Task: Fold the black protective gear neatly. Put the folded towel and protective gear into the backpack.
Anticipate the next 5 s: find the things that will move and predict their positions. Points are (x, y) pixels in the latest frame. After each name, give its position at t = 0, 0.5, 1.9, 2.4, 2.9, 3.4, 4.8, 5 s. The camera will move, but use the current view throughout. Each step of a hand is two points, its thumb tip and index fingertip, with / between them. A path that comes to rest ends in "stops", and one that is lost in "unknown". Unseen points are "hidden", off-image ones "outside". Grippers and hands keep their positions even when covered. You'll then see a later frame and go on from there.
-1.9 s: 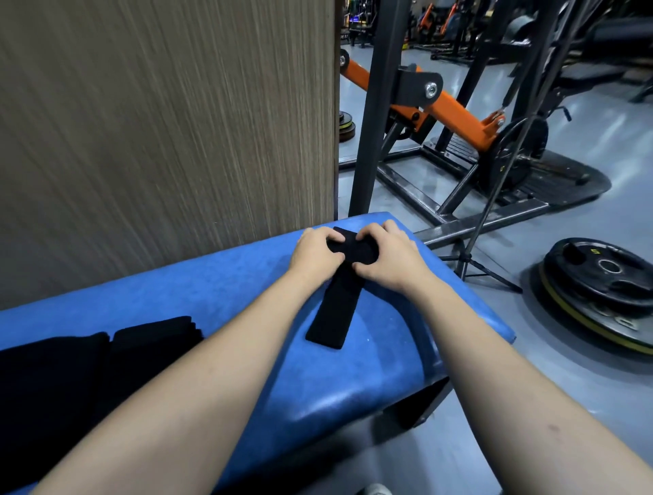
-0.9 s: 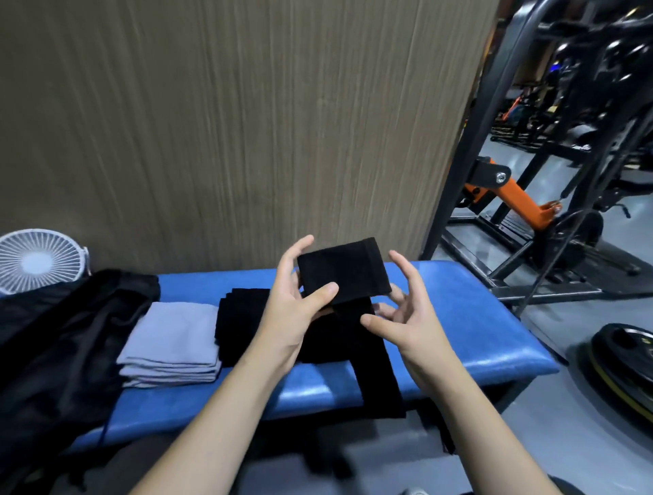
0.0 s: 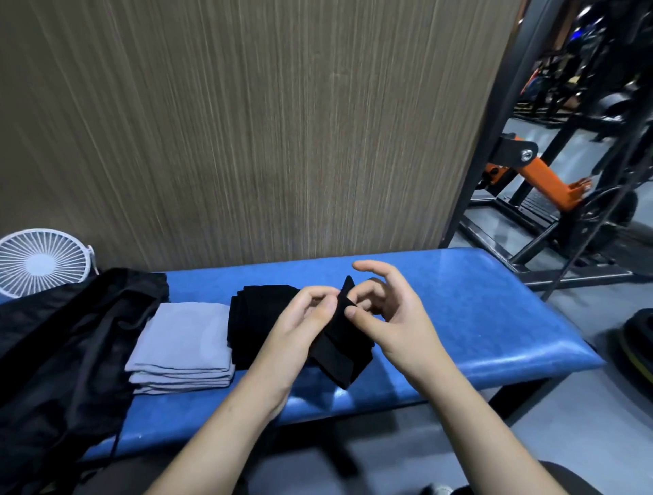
black wrist wrap with strap: (342, 332) (336, 316) (340, 313) (336, 309) (353, 303) (348, 306) (338, 309) (338, 309)
left hand: (341, 305)/(345, 300) (319, 304)/(324, 280) (331, 315)/(340, 303) (327, 314)/(328, 282) (340, 317)/(339, 290) (341, 325)/(337, 300) (255, 334)/(261, 318) (215, 343)/(219, 326)
right hand: (349, 313)/(353, 272) (357, 328)/(354, 290) (343, 341)/(344, 309) (351, 324)/(353, 299) (371, 302)/(375, 289) (361, 312)/(361, 299) (318, 313)/(324, 296) (270, 327)/(275, 306)

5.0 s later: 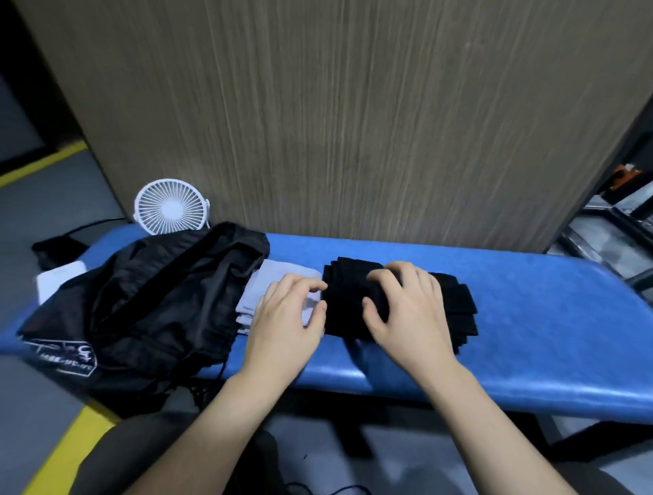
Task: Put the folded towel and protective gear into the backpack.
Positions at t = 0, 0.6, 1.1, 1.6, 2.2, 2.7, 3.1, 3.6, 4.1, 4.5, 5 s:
stack of folded gray towels: (270, 286) (273, 307) (276, 321) (265, 347) (261, 345) (174, 279) (206, 285) (176, 257) (189, 283) (186, 290) (176, 299)
left hand: (316, 304)/(320, 289) (261, 323)/(255, 292) (270, 341)/(240, 325) (260, 346)/(219, 329) (234, 367)/(193, 313) (126, 285)/(106, 233) (171, 281)/(172, 247) (144, 269)/(145, 243) (166, 291)/(174, 270) (170, 297)/(184, 275) (164, 324)/(175, 271)
right hand: (367, 300)/(371, 281) (256, 284)/(268, 272) (244, 296)/(268, 282) (234, 312)/(269, 290) (259, 312)/(256, 279) (183, 272)/(190, 249) (213, 277)/(221, 263) (189, 257)/(204, 242) (196, 282)/(223, 259) (192, 298)/(218, 272) (183, 313)/(172, 264)

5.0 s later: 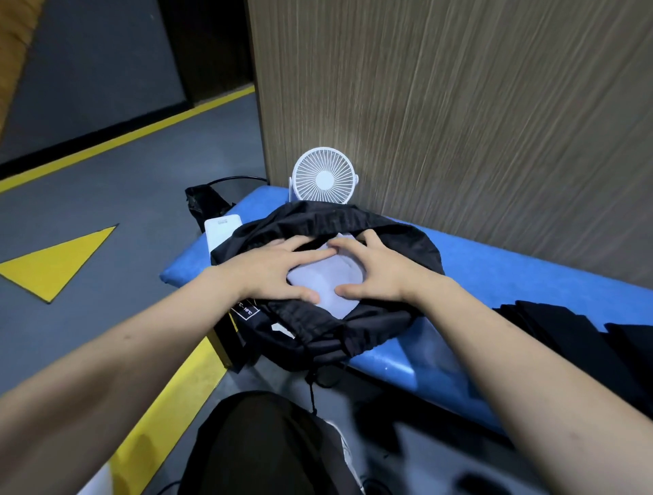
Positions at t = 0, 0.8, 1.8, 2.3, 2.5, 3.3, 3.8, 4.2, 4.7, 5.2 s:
stack of folded gray towels: (329, 276) (326, 285) (348, 304) stops
stack of large black sleeves: (561, 345) (561, 345) (561, 345) (561, 345) (550, 370) (506, 381) (509, 392) (440, 312) (341, 265) (337, 272)
left hand: (319, 300)/(333, 247) (327, 287)/(336, 237) (425, 329)/(426, 296) (592, 370)/(587, 290) (581, 366)/(556, 297) (530, 396)/(471, 331) (547, 420)/(540, 347) (451, 327)/(449, 270) (337, 267)/(328, 227) (351, 271)/(339, 238)
right hand: (337, 293)/(330, 239) (333, 291)/(332, 248) (453, 337)/(445, 291) (578, 423)/(586, 318) (551, 435)/(554, 318) (526, 464)/(518, 362) (529, 473)/(521, 370) (489, 367)/(451, 291) (384, 278)/(338, 239) (374, 309)/(342, 246)

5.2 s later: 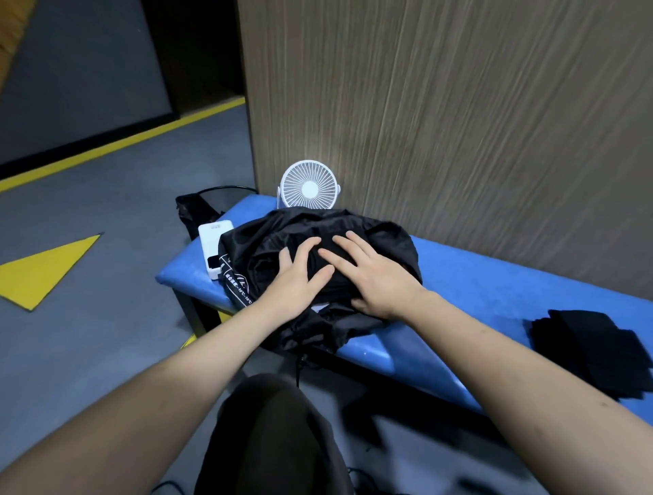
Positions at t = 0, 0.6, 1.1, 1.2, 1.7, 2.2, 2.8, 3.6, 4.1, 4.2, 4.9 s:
black wrist wrap with strap: (604, 347) (604, 347) (604, 347) (604, 347) (604, 347) (604, 347) (581, 349) (533, 389) (514, 345) (497, 326) (334, 228)
stack of large black sleeves: (321, 270) (321, 256) (320, 261) (320, 260) (331, 263) stops
stack of small black wrist wraps: (590, 360) (590, 360) (590, 360) (590, 360) (590, 360) (590, 360) (573, 374) (532, 408) (509, 377) (493, 360) (334, 245)
left hand: (334, 267)/(323, 239) (325, 264)/(316, 223) (322, 272)/(315, 237) (323, 269)/(317, 233) (445, 276)/(431, 225) (621, 340)/(614, 299) (576, 348)/(568, 321) (544, 392)/(493, 342) (498, 349)/(496, 303) (477, 324)/(476, 279) (334, 231)/(333, 213)
right hand: (354, 302)/(326, 246) (332, 271)/(329, 228) (332, 275)/(330, 239) (333, 275)/(331, 236) (480, 292)/(463, 243) outside (587, 356)/(579, 326) (540, 414)/(535, 371) (504, 369)/(521, 309) (483, 344)/(501, 284) (337, 236)/(351, 209)

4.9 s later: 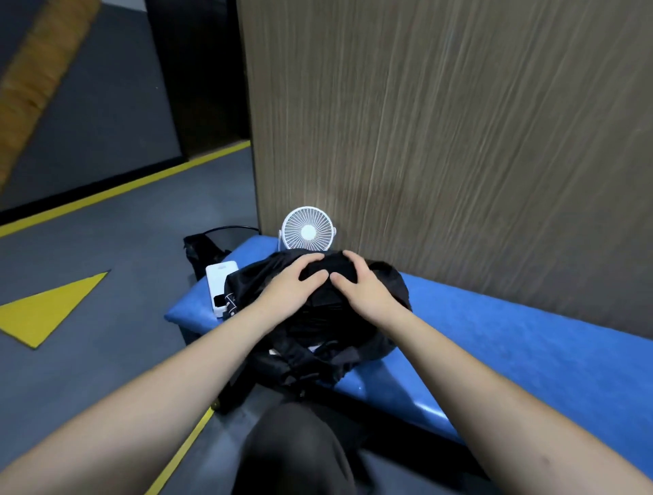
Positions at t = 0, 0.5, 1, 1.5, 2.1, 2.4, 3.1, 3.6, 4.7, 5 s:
stack of small black wrist wraps: (329, 286) (307, 281) (296, 282) (289, 289) (299, 286) (304, 276) hidden hidden (342, 294) (342, 294)
black drawstring backpack: (318, 318) (318, 318) (318, 318) (315, 322) (311, 306) stops
left hand: (328, 273)/(327, 257) (317, 269)/(316, 251) (292, 269)/(295, 257) (267, 304)/(259, 291) (265, 236)/(268, 249) (257, 217)/(268, 222) (273, 277)/(312, 243) (310, 257)/(306, 259) (288, 230)/(287, 239) (290, 233)/(288, 242)
right hand: (331, 278)/(344, 252) (310, 283)/(316, 251) (296, 299)/(307, 255) (292, 300)/(304, 257) (290, 297)/(304, 258) (297, 291)/(308, 258) (300, 292)/(307, 264) (309, 290)/(314, 268) (392, 366)/(395, 305) (397, 354)/(396, 314)

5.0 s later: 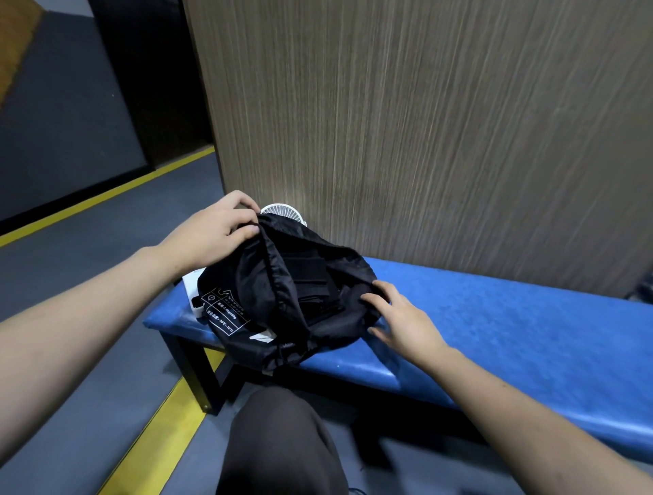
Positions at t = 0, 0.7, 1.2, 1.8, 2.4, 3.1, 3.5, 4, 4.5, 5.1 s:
black drawstring backpack: (288, 293) (289, 294) (293, 294) (287, 288) (285, 293) (280, 289) (289, 266) (421, 199) (489, 254) (469, 271)
left hand: (256, 227)/(256, 237) (257, 231)/(257, 240) (268, 232)/(267, 240) (278, 212)/(284, 215) (291, 240)/(284, 224) (301, 278)/(282, 250) (295, 209)/(289, 198) (383, 69)/(390, 76) (451, 119)/(463, 118) (450, 145)/(440, 146)
right hand: (369, 330)/(365, 294) (374, 297)/(376, 274) (380, 284)/(381, 266) (334, 241)/(334, 215) (309, 247)/(280, 206) (300, 226)/(309, 224) (318, 131)/(330, 125) outside (514, 114)/(531, 85) (445, 145)/(450, 133)

